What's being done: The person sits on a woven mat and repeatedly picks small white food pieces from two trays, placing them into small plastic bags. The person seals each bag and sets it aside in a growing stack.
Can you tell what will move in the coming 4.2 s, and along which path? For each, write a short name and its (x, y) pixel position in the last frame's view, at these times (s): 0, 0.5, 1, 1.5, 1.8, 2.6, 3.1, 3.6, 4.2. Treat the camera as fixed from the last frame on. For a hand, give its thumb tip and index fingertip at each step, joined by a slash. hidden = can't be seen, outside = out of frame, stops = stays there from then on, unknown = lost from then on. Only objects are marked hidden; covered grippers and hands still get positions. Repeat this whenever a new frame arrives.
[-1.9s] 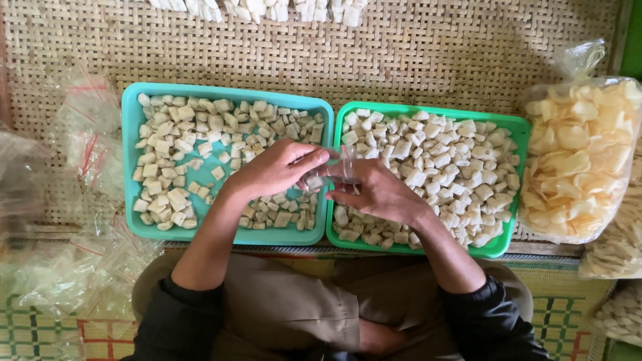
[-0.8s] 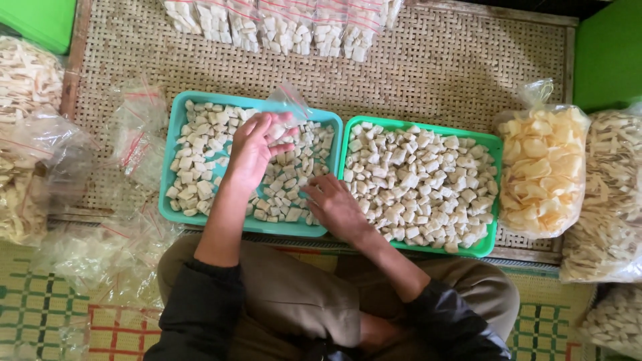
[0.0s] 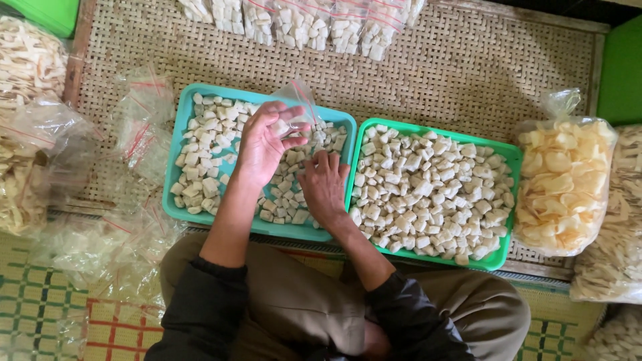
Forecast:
small clear zip bag: (293, 110) (316, 134) (353, 170) (349, 175) (348, 178) (351, 183) stops
small white food piece: hidden (347, 167) (375, 174) (361, 171) (353, 170) (347, 173) (348, 173) (341, 177) (343, 175)
left hand: (277, 112)/(282, 110) (298, 118)/(309, 120) (356, 171)/(361, 163) (359, 178)/(366, 169) (361, 179)/(366, 175) (346, 153)/(364, 171) (343, 149)/(366, 171) (345, 151)/(368, 173) (353, 192)/(356, 170)
right hand: (302, 178)/(307, 172) (352, 174)/(353, 163) (376, 178)/(382, 175) (368, 181)/(371, 179) (367, 183)/(360, 179) (366, 188)/(356, 180) (365, 189)/(358, 180) (361, 193)/(351, 191) (363, 194)/(354, 192)

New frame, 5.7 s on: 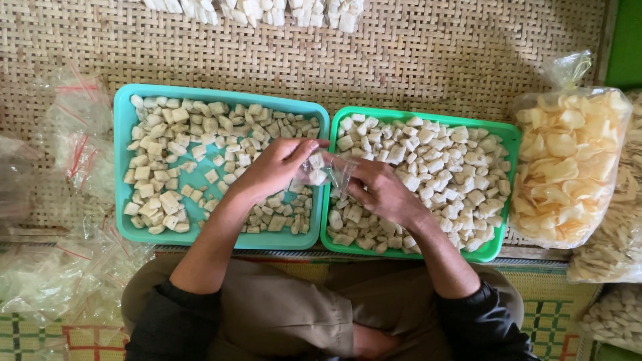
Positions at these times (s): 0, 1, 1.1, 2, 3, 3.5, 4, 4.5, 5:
small clear zip bag: (327, 170) (331, 166) (330, 166) (333, 169) (333, 169) (332, 174) (333, 169) (308, 141) (277, 119)
left hand: (315, 145)/(325, 146) (324, 159)/(339, 146) (324, 172)/(336, 135) (323, 166)/(332, 160) (323, 158)/(331, 157) (325, 165)/(332, 161) (324, 173)/(329, 161) (300, 141)/(307, 134) (255, 100)/(260, 113)
right hand: (344, 180)/(327, 160) (350, 169)/(337, 165) (351, 168)/(335, 165) (339, 175)/(334, 168) (352, 174)/(335, 167) (347, 185)/(321, 178) (353, 182)/(326, 174) (363, 159)/(353, 148) (295, 209)/(289, 209)

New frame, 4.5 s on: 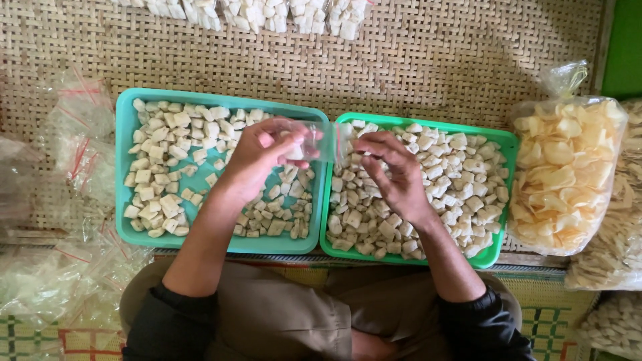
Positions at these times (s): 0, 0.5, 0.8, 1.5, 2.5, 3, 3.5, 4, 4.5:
small clear zip bag: (311, 141) (281, 119) (279, 119) (320, 149) (340, 175) (307, 141) (307, 146) (311, 148) (334, 164)
small white food piece: hidden hidden hidden (365, 158) (328, 182) (302, 153) (303, 158) (306, 160) (326, 171)
small white food piece: hidden hidden hidden hidden hidden hidden hidden (306, 214) (371, 162)
left hand: (303, 141)/(310, 135) (260, 100)/(264, 114) (256, 99)/(272, 103) (302, 121)/(319, 126) (345, 154)/(359, 151) (279, 109)/(305, 123) (277, 112)/(302, 127) (279, 115)/(305, 129) (322, 141)/(330, 144)
right hand: (364, 160)/(355, 149) (296, 209)/(291, 209) (279, 195)/(268, 194) (369, 167)/(379, 159) (346, 205)/(336, 184) (354, 178)/(351, 161) (291, 218)/(286, 213) (307, 225)/(303, 211) (370, 172)/(382, 171)

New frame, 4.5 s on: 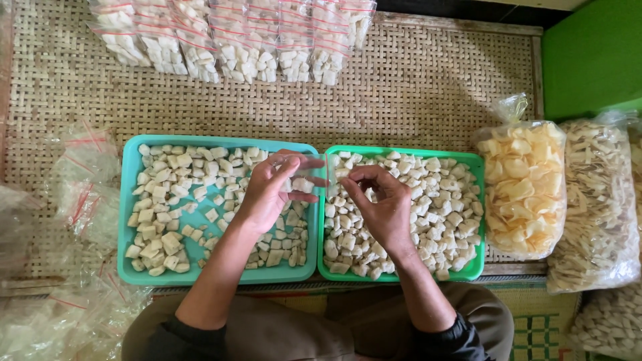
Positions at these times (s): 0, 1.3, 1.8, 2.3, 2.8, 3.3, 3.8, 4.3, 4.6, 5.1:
small clear zip bag: (309, 178) (315, 189) (305, 195) (299, 189) (279, 165) (279, 169) (297, 188) (303, 195) stops
small white food piece: hidden hidden hidden hidden hidden (287, 226) (328, 177) (319, 187) hidden hidden
left hand: (296, 158)/(305, 162) (315, 171)/(316, 171) (318, 181)/(320, 178) (307, 170)/(314, 172) (263, 134)/(281, 139) (270, 138)/(282, 145) (303, 157)/(313, 168) (316, 172)/(323, 177) (310, 173)/(316, 174) (307, 168)/(313, 180)
right hand: (341, 183)/(351, 182) (338, 184)/(340, 180) (326, 206)/(323, 194) (328, 201)/(322, 179) (284, 221)/(275, 215) (284, 233)/(283, 226) (329, 182)/(338, 179) (325, 178)/(324, 177) (320, 203)/(321, 179) (322, 203)/(313, 185)

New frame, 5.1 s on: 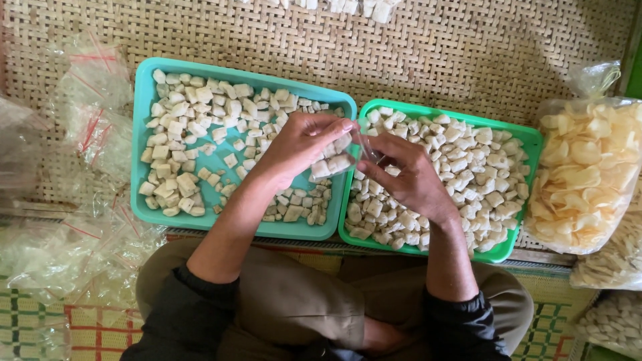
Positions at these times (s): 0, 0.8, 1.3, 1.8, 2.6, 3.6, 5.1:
small clear zip bag: (337, 153) (334, 152) (326, 152) (324, 153) (316, 171) (324, 158) (325, 143)
left hand: (350, 121)/(355, 136) (344, 120)/(352, 135) (341, 117)/(351, 129) (329, 113)/(348, 141) (333, 146)/(334, 156) (333, 157)/(335, 146) (334, 149)/(346, 139)
right hand: (361, 164)/(354, 142) (345, 167)/(346, 141) (342, 168)/(346, 153) (345, 155)/(339, 143) (336, 178)/(321, 158) (341, 167)/(327, 145) (387, 144)/(394, 134)

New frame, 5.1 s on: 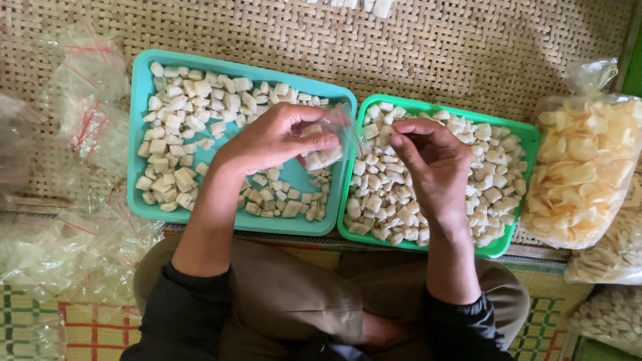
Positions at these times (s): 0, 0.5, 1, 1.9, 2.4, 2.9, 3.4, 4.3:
small clear zip bag: (327, 139) (331, 152) (332, 150) (338, 155) (337, 148) (310, 98) (315, 109) (333, 148)
small white food piece: (386, 132) (354, 149) hidden hidden hidden hidden hidden hidden
left hand: (336, 145)/(348, 135) (345, 152)/(353, 146) (349, 152)/(355, 148) (347, 156)/(353, 137) (348, 145)/(358, 136) (283, 73)/(319, 79) (295, 73)/(328, 80) (344, 122)/(355, 138)
right hand: (389, 141)/(396, 131) (367, 142)/(352, 135) (351, 165)/(353, 138) (345, 162)/(343, 146) (355, 151)/(348, 133) (327, 159)/(326, 145) (285, 192)/(287, 185) (372, 138)/(376, 133)

